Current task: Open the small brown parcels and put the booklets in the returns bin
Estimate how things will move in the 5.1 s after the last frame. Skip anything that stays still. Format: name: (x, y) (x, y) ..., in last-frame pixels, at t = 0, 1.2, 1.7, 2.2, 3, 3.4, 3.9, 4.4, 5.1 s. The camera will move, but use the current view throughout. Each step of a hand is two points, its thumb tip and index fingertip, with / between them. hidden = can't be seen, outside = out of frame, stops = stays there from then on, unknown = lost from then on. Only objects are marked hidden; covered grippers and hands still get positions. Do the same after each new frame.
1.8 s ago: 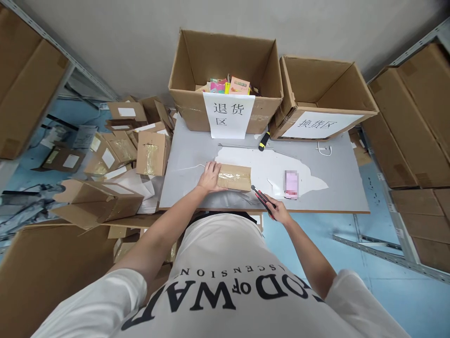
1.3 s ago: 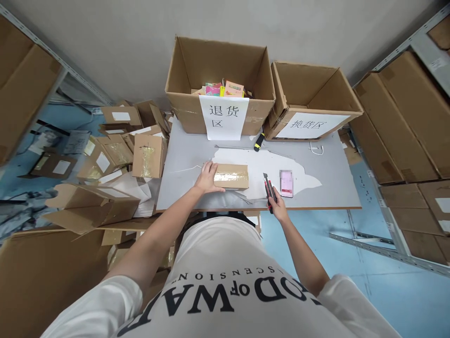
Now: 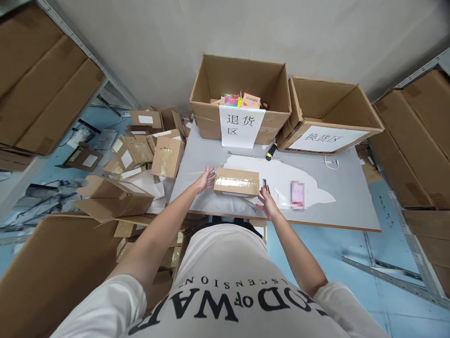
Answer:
red and black utility knife: (265, 186) (265, 186) (265, 186) (265, 186) (265, 186) (270, 182) (271, 175) (271, 175) (272, 194)
left hand: (208, 166)/(214, 167) (215, 188)/(225, 192) (217, 172)/(231, 176) (219, 184)/(232, 184) (223, 187)/(217, 176) (224, 194)/(224, 164) (225, 193)/(223, 165) (226, 189)/(224, 166) (226, 189)/(224, 166)
right hand: (263, 189)/(260, 186) (244, 158)/(249, 154) unknown

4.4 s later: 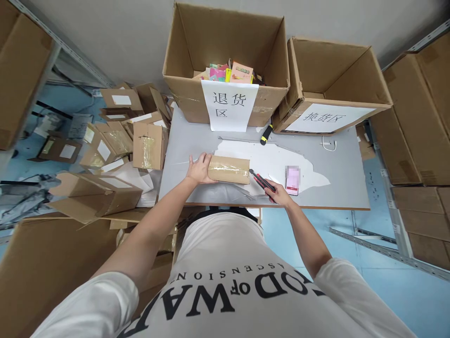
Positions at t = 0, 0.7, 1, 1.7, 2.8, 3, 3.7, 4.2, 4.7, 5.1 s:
red and black utility knife: (263, 183) (265, 198) (271, 188) (259, 183) (240, 213) stops
left hand: (217, 181)/(213, 156) (218, 181)/(214, 156) (220, 182)/(211, 155) (223, 193)/(225, 175) (215, 187)/(213, 166) (206, 184)/(208, 159) (211, 173)/(213, 163) (221, 177)/(223, 170) (219, 185)/(204, 159) (218, 185)/(202, 159)
right hand: (265, 190)/(261, 180) (266, 201)/(261, 193) (272, 190)/(273, 181) (258, 179)/(265, 169) (240, 157)/(237, 146) (233, 179)/(231, 166) (239, 183)/(232, 179) (237, 172)/(238, 163) (236, 184)/(252, 160) (241, 178)/(251, 160)

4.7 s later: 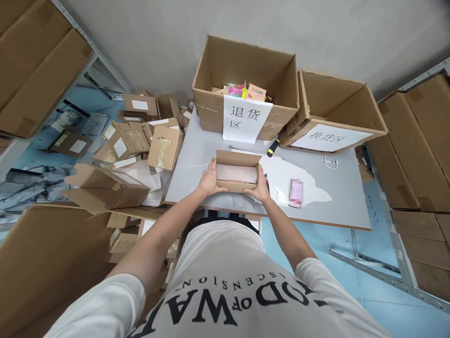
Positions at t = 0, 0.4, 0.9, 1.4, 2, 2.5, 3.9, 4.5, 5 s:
small brown taped parcel: (237, 173) (236, 172) (235, 174) (235, 173) (241, 173) (248, 181) (245, 184) stops
peach booklet with colorful cover: hidden hidden hidden hidden hidden (240, 167) (249, 162) (230, 163) (193, 165)
white foam wrapping sleeve: (236, 173) (236, 173) (231, 173) (233, 171) (236, 169) (241, 165) (175, 150) (172, 158) (170, 165)
left hand: (228, 189)/(216, 163) (226, 188)/(215, 163) (228, 189)/(218, 164) (225, 187)/(217, 163) (220, 174)/(221, 160) (229, 166)/(229, 161) (160, 159)/(159, 163) unknown
right hand: (244, 189)/(260, 168) (249, 184)/(260, 168) (243, 176)/(246, 174) unknown

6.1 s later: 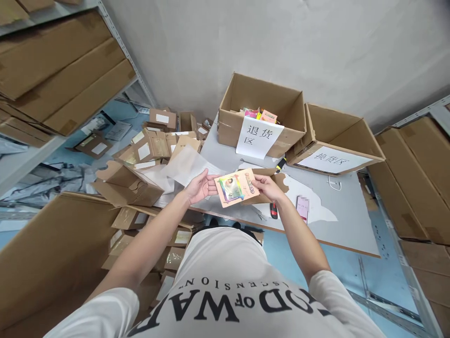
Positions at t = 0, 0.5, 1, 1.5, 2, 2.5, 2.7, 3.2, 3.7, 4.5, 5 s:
peach booklet with colorful cover: (237, 187) (249, 178) (251, 179) (250, 181) (249, 178) (249, 178) (251, 178) (254, 182) (253, 182) (283, 128) (271, 116)
left hand: (208, 169)/(223, 178) (234, 183)/(238, 181) (236, 180)/(239, 176) (242, 181)/(244, 176) (242, 179)/(244, 174) (243, 177)/(245, 172) (243, 178)/(243, 171) (249, 185)/(246, 184) (249, 186)/(246, 185) (246, 194)/(245, 186) (242, 193)/(242, 185)
right hand: (252, 182)/(245, 176) (269, 168)/(262, 166) (266, 183)/(260, 177) (288, 189)/(286, 169) (291, 204)/(285, 171) (262, 179)/(256, 175) (264, 178)/(259, 175) (267, 182)/(261, 177) (268, 183)/(262, 177) (293, 133)/(293, 130) (275, 115)/(271, 117)

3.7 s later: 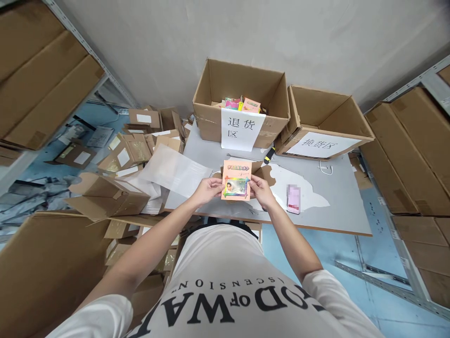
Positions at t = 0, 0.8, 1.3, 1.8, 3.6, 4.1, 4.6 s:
small brown taped parcel: (259, 175) (244, 178) (241, 174) (241, 176) (144, 176) (124, 163) (133, 174)
peach booklet with colorful cover: (236, 179) (264, 117) (253, 104) stops
white foam wrapping sleeve: (173, 171) (173, 171) (173, 171) (173, 171) (119, 148) (100, 154) (81, 160)
left hand: (227, 187)/(227, 184) (229, 193)/(229, 185) (227, 192)/(226, 183) (223, 191)/(224, 181) (143, 202)/(139, 191) (131, 194)/(107, 183) (125, 193)/(114, 183)
right hand: (248, 181)/(243, 174) (273, 122)/(273, 119) (256, 103)/(252, 105) (262, 103)/(264, 97) (177, 188)/(173, 174) (152, 179)/(154, 158) (155, 177)/(150, 161)

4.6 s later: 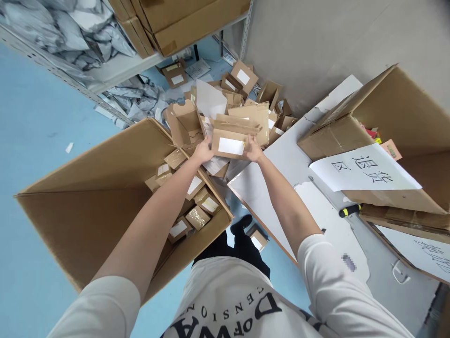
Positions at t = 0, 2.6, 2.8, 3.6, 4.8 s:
small brown taped parcel: (231, 139) (233, 150) stops
small brown parcel with white label: hidden (186, 186) (181, 191) (187, 242) (319, 232)
left hand: (217, 152)/(213, 136) (167, 191)/(178, 188) (159, 195)/(167, 194) (128, 250)/(155, 223) (320, 209)/(309, 205)
right hand: (244, 154)/(249, 136) (194, 180)/(192, 175) (190, 182)/(186, 177) (228, 250)/(220, 223) (342, 250)/(336, 238)

